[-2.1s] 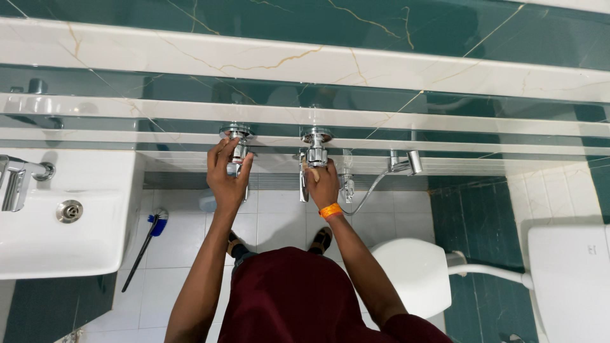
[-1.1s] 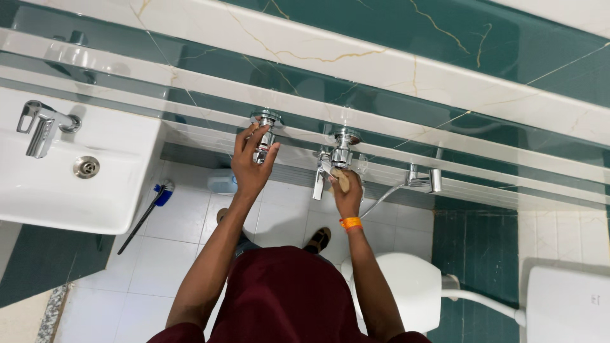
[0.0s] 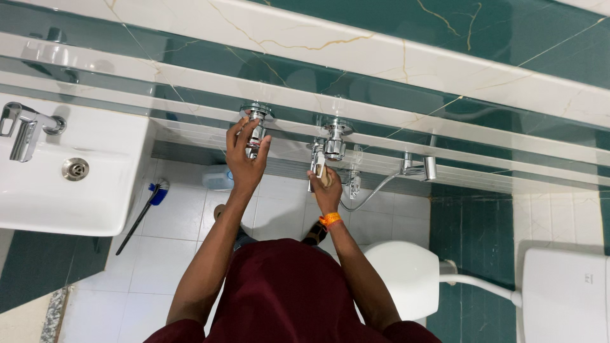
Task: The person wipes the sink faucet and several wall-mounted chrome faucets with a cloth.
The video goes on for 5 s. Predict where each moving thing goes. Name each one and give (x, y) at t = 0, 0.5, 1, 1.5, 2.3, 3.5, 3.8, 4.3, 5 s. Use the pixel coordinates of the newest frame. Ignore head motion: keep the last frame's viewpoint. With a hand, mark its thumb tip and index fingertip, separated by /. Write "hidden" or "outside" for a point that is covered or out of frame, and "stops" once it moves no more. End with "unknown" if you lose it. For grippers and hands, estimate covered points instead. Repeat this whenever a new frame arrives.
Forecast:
tan cloth: (324, 177) (325, 177) (325, 177) (325, 177) (313, 195) (338, 170) (325, 175) (328, 177) (306, 163)
left hand: (269, 139)/(257, 123) (269, 140)/(256, 123) (284, 171)/(275, 156) (303, 177)/(313, 182) (297, 179)/(304, 183) (302, 180)/(301, 181) (276, 162)/(271, 155) (257, 143)/(252, 143) (255, 141)/(252, 141)
right hand: (311, 175)/(320, 171) (332, 163)/(335, 155) (332, 164)/(335, 156) (331, 164)/(332, 162) (322, 179)/(319, 174) (344, 164)/(350, 155) (322, 175)/(330, 165) (336, 166)/(334, 160) (320, 154)/(311, 162)

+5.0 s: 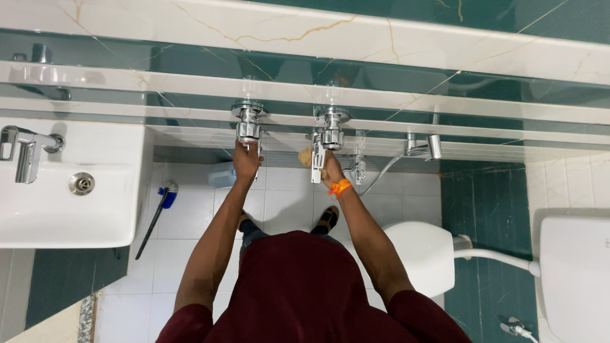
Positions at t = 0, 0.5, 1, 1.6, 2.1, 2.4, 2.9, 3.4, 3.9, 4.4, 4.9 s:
tan cloth: (307, 157) (328, 163) (309, 177) (313, 195) (304, 142) (316, 138) (344, 128) (322, 151) (325, 121) (257, 128) (264, 141)
left hand: (254, 141)/(250, 140) (253, 140)/(249, 143) (258, 141)/(259, 151) (254, 140)/(257, 145) (258, 141)/(260, 150) (255, 140)/(258, 146) (251, 140)/(254, 146) (253, 140)/(256, 150) (254, 141)/(257, 146) (234, 140)/(242, 142) (230, 138)/(230, 129)
right hand: (321, 147)/(312, 155) (335, 145)/(326, 148) (327, 166)/(317, 172) (324, 173)/(315, 189) (306, 158)/(307, 154) (299, 200)/(302, 193) (340, 138)/(340, 132) (337, 147)/(318, 144) (310, 135)/(320, 118) (263, 142)/(261, 122) (268, 132)/(260, 121)

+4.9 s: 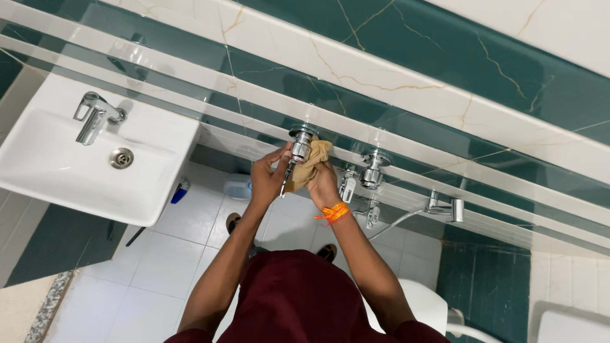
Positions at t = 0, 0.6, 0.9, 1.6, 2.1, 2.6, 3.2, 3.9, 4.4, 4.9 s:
tan cloth: (310, 165) (294, 205) (289, 150) (302, 183) (299, 208) (287, 228) (178, 233) (122, 220) (174, 136) (178, 146)
left hand: (288, 154)/(289, 145) (272, 171)/(274, 161) (271, 155)/(292, 156) (283, 185)/(281, 177) (284, 198)/(287, 190) (258, 230)/(260, 222) (163, 239)/(172, 232) (121, 195)/(128, 185) (178, 158)/(185, 145) (174, 165)/(183, 140)
right hand: (316, 158)/(312, 146) (303, 197)/(295, 193) (289, 158)/(291, 145) (308, 181)/(308, 172) (294, 210)/(295, 204) (288, 224)/(288, 216) (191, 244)/(197, 212) (123, 211)/(122, 196) (175, 142)/(178, 132) (177, 144)/(187, 135)

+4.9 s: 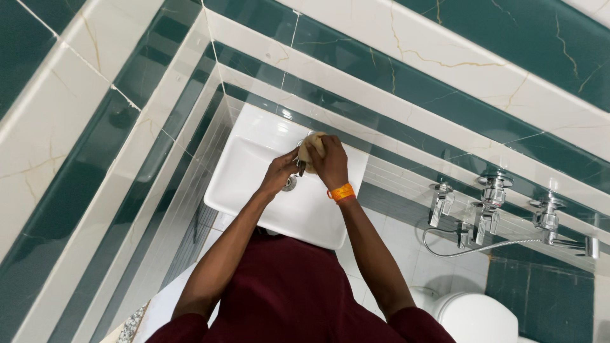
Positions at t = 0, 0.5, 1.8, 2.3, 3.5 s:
tan cloth: (311, 150) (313, 150) (282, 161) (277, 187) (292, 206)
left hand: (297, 169)/(300, 147) (297, 150)/(301, 149) (260, 171)/(269, 169) (246, 180)/(257, 176) (303, 206)/(294, 191)
right hand: (311, 148)/(318, 140) (314, 146)/(320, 138) (283, 165)/(285, 156) (279, 185)/(277, 178) (298, 208)/(289, 203)

